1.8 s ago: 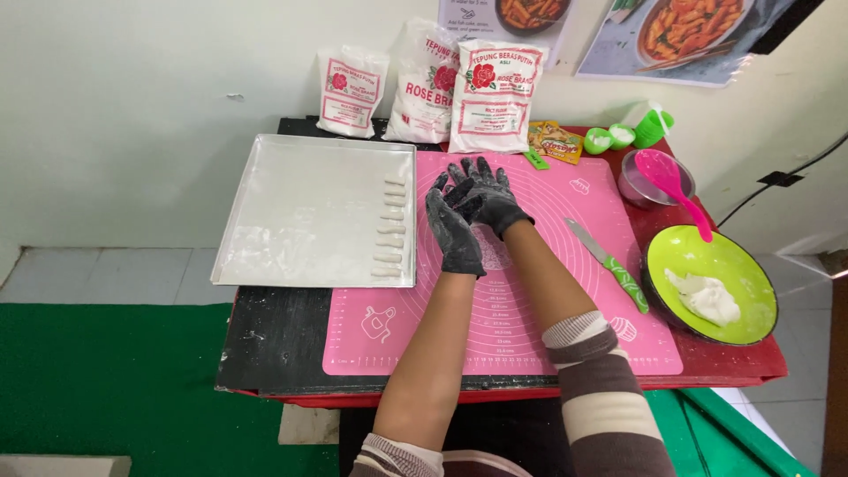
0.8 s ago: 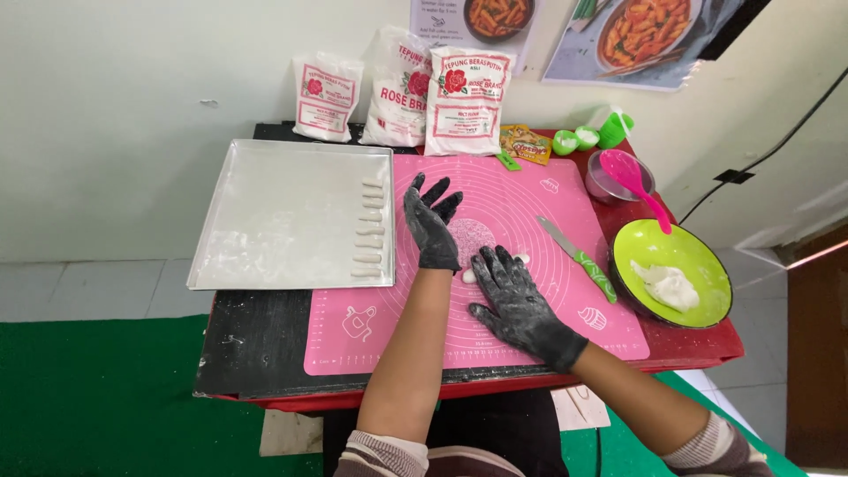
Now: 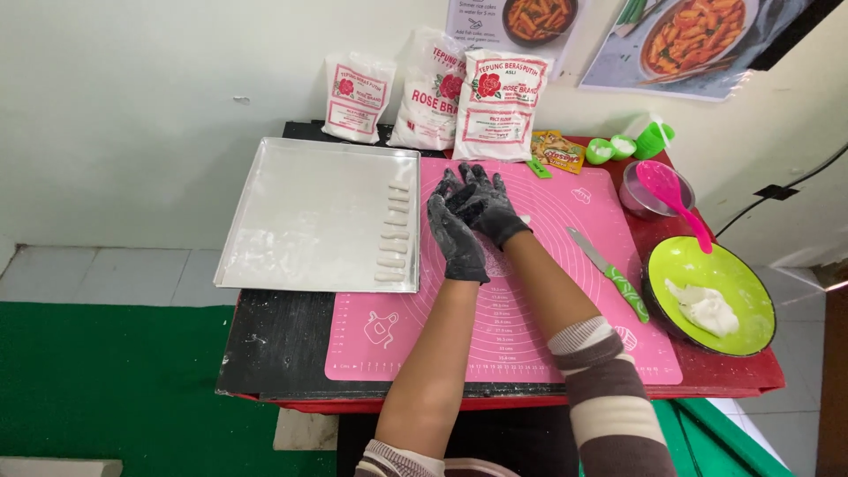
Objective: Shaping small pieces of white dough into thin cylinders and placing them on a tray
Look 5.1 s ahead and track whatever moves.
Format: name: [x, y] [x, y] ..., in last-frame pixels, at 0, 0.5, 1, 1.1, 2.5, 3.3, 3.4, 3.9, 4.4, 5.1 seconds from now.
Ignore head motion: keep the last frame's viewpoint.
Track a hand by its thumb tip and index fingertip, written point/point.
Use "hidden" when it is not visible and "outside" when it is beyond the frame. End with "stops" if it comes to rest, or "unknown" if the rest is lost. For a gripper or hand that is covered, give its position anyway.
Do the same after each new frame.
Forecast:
knife with green handle: [607, 269] [607, 269] [607, 269] [607, 269] [607, 269] [607, 269] [607, 269] [607, 269] [601, 260] [544, 302]
long white dough roll: [517, 221] [531, 254] [528, 273] [523, 255] [514, 286] [521, 227] [526, 231] [533, 275] stops
left hand: [445, 195]/[449, 177] [434, 198]/[444, 176] [434, 199]/[445, 176] [434, 198]/[445, 175] [435, 198]/[448, 175] [422, 195]/[431, 169] [418, 199]/[428, 172] [429, 192]/[439, 170] [433, 193]/[442, 171] [437, 193]/[443, 172]
right hand: [446, 206]/[442, 173] [475, 292]/[473, 241] [479, 310]/[480, 261] [465, 272]/[466, 233] [504, 347]/[493, 300] [460, 227]/[457, 201] [467, 233]/[459, 207] [529, 303]/[509, 270] [593, 280]/[604, 252] [544, 318]/[546, 295]

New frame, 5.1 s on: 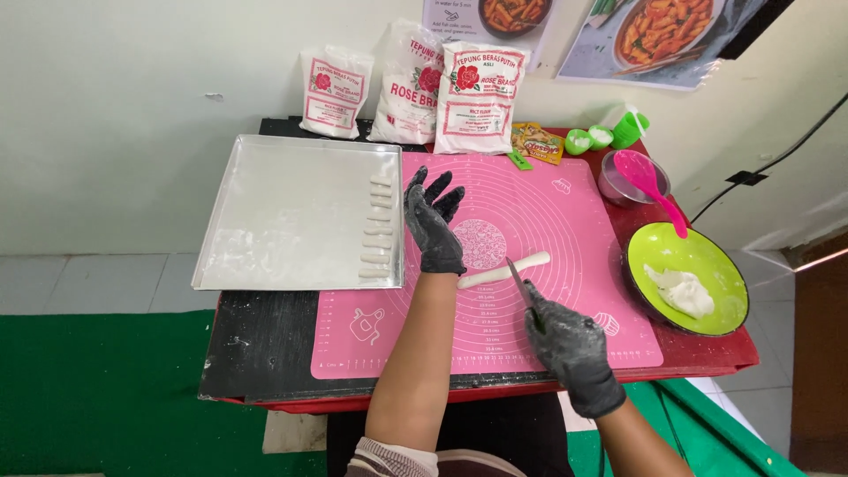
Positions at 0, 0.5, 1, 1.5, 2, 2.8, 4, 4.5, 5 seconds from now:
knife with green handle: [526, 294] [520, 296] [512, 291] [490, 309] [485, 310] [588, 258] [580, 256] stops
long white dough roll: [505, 272] [505, 272] [505, 272] [505, 272] [505, 272] [505, 272] [494, 216] [509, 260] hidden
right hand: [527, 310]/[528, 287] [528, 316]/[522, 287] [518, 315]/[518, 298] [494, 326]/[492, 307] [496, 328]/[485, 298] [590, 267]/[596, 252] [466, 184]/[475, 160] [501, 278]/[491, 247] [466, 190]/[473, 168]

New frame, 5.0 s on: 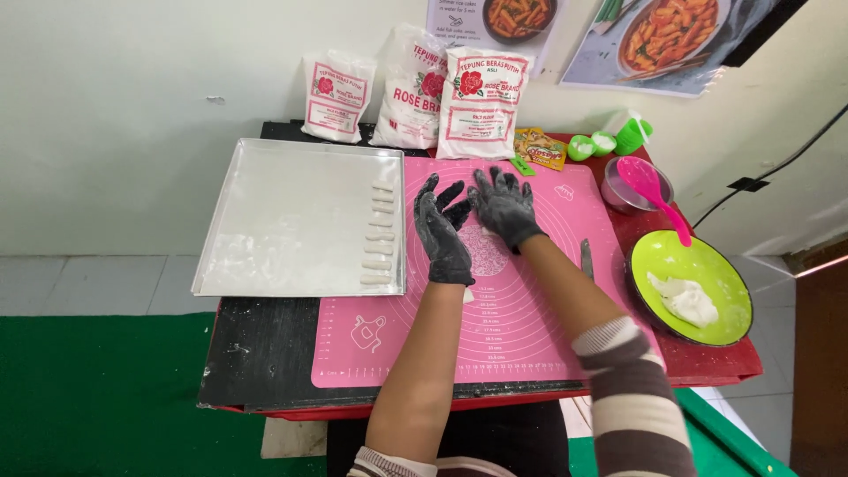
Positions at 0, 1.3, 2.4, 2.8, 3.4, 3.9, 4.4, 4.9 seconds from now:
long white dough roll: hidden [488, 228] [488, 246] [490, 242] [492, 238] stops
right hand: [468, 197]/[475, 174] [460, 191]/[462, 167] [467, 218]/[470, 187] [464, 219]/[468, 185] [485, 269]/[488, 237] [465, 211]/[471, 168] [476, 269]/[489, 225] [461, 197]/[472, 161]

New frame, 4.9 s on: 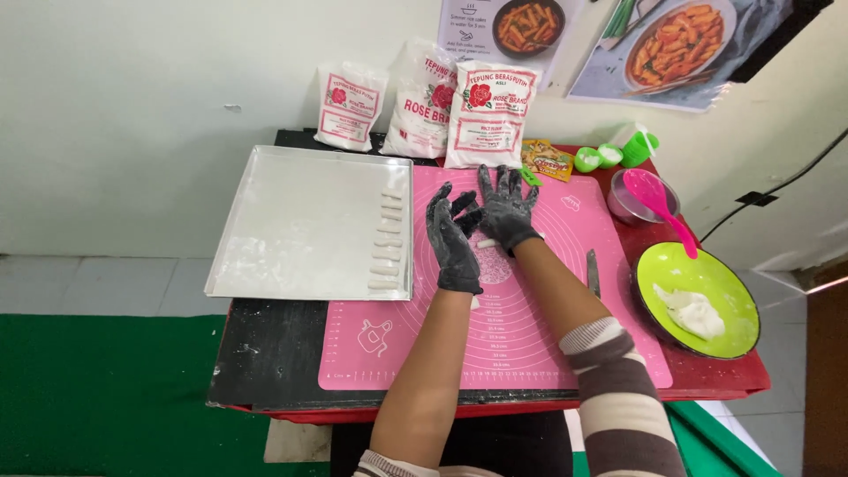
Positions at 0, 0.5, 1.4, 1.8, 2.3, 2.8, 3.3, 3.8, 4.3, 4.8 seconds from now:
long white dough roll: [498, 241] [502, 245] [512, 252] [508, 255] [510, 255] [510, 255] [518, 221] [522, 225] [526, 229] hidden
right hand: [467, 206]/[479, 171] [477, 253]/[490, 211] [510, 180]/[492, 165] [474, 202]/[483, 178] [536, 198]/[534, 176] [505, 231]/[513, 197] [463, 195]/[469, 167] [475, 253]/[486, 216] [471, 205]/[482, 179] [473, 229]/[492, 198]

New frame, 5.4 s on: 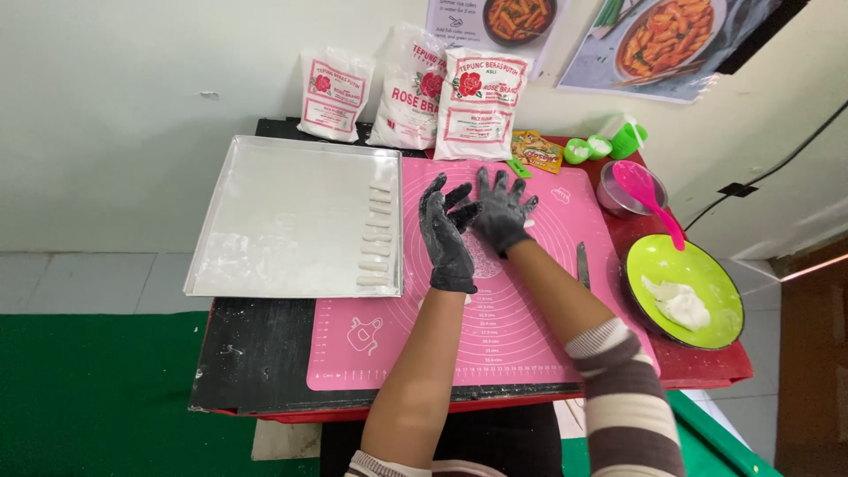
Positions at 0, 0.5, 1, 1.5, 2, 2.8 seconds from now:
knife with green handle: [583, 273] [583, 273] [583, 273] [595, 285] [591, 285] [565, 278]
left hand: [436, 195]/[441, 177] [433, 195]/[439, 175] [428, 194]/[434, 173] [413, 196]/[418, 172] [412, 199]/[417, 175] [417, 198]/[423, 177]
right hand: [460, 201]/[482, 170] [464, 221]/[485, 187] [582, 254]/[611, 208] [559, 294]/[581, 273] [580, 301]/[591, 284] [557, 292]/[565, 276]

